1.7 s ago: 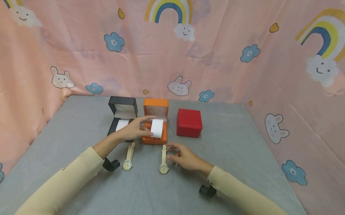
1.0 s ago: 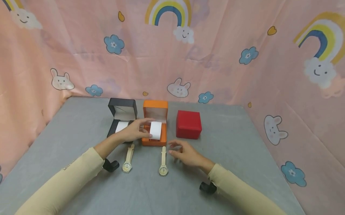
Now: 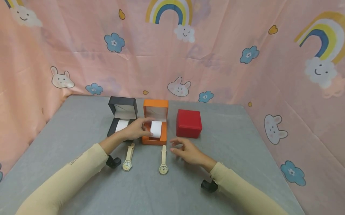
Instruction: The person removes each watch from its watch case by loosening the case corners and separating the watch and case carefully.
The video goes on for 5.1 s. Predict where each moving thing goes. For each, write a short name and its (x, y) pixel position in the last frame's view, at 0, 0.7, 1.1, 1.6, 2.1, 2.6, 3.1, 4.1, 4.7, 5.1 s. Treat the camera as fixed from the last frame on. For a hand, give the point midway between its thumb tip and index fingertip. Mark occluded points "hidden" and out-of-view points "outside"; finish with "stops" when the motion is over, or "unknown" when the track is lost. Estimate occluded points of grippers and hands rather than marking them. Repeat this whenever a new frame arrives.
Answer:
left hand: (160, 127) (158, 127) (158, 127) (161, 122) (166, 120) (177, 119) (183, 119) (188, 119) (191, 120) (191, 122)
right hand: (175, 145) (175, 145) (176, 144) (180, 141) (188, 136) (197, 128) (205, 123) (206, 124) (202, 124) (199, 124)

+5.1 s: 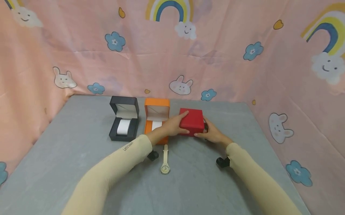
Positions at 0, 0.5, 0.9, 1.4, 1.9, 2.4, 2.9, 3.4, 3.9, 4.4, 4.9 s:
left hand: (193, 121) (194, 120) (195, 118) (195, 118) (195, 114) (197, 112) (195, 105) (194, 104) (194, 107) (192, 105) (191, 105)

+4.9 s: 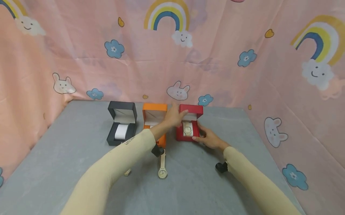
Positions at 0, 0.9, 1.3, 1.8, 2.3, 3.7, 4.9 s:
left hand: (188, 109) (193, 111) (193, 107) (193, 111) (191, 119) (191, 128) (192, 129)

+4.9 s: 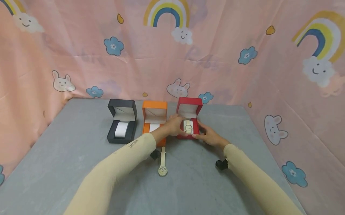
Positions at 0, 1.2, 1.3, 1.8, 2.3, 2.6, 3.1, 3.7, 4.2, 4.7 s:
cream square-faced watch: (188, 128) (189, 130) (189, 130) (190, 130) (194, 124) (195, 124) (196, 125) (190, 126) (187, 125) (183, 128)
white watch cushion: (190, 126) (189, 126) (189, 126) (190, 125) (192, 120) (192, 121) (193, 123) (188, 124) (185, 125) (181, 127)
left hand: (192, 127) (193, 126) (192, 126) (192, 126) (196, 120) (195, 120) (196, 122) (191, 122) (187, 122) (184, 124)
right hand: (199, 127) (199, 127) (199, 127) (199, 127) (199, 128) (198, 127) (198, 129) (199, 127) (202, 126) (204, 121)

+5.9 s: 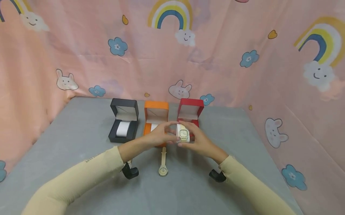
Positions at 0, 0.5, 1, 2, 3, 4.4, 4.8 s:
cream square-faced watch: (183, 134) (184, 134) (185, 135) (185, 135) (187, 134) (191, 133) (193, 134)
white watch cushion: (182, 133) (181, 133) (181, 134) (179, 134) (178, 132) (176, 130) (175, 131)
left hand: (184, 130) (184, 130) (184, 132) (182, 131) (181, 130) (177, 127) (176, 128)
right hand: (183, 132) (183, 132) (184, 134) (183, 132) (185, 130) (192, 125) (195, 127)

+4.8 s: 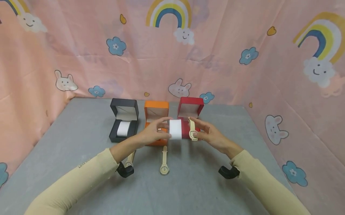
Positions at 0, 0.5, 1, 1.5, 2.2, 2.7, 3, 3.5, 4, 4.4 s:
cream square-faced watch: (193, 133) (196, 136) (202, 140) (208, 144) (217, 152) (220, 158) (219, 161) (216, 166) stops
white watch cushion: (175, 130) (176, 131) (180, 133) (183, 135) (189, 140) (192, 145) (193, 147) (194, 146) stops
left hand: (176, 127) (178, 129) (181, 130) (185, 132) (190, 136) (193, 142) (195, 144) (195, 143) stops
right hand: (195, 125) (198, 129) (204, 132) (211, 136) (218, 144) (220, 150) (220, 153) (218, 158) (219, 159) (220, 152)

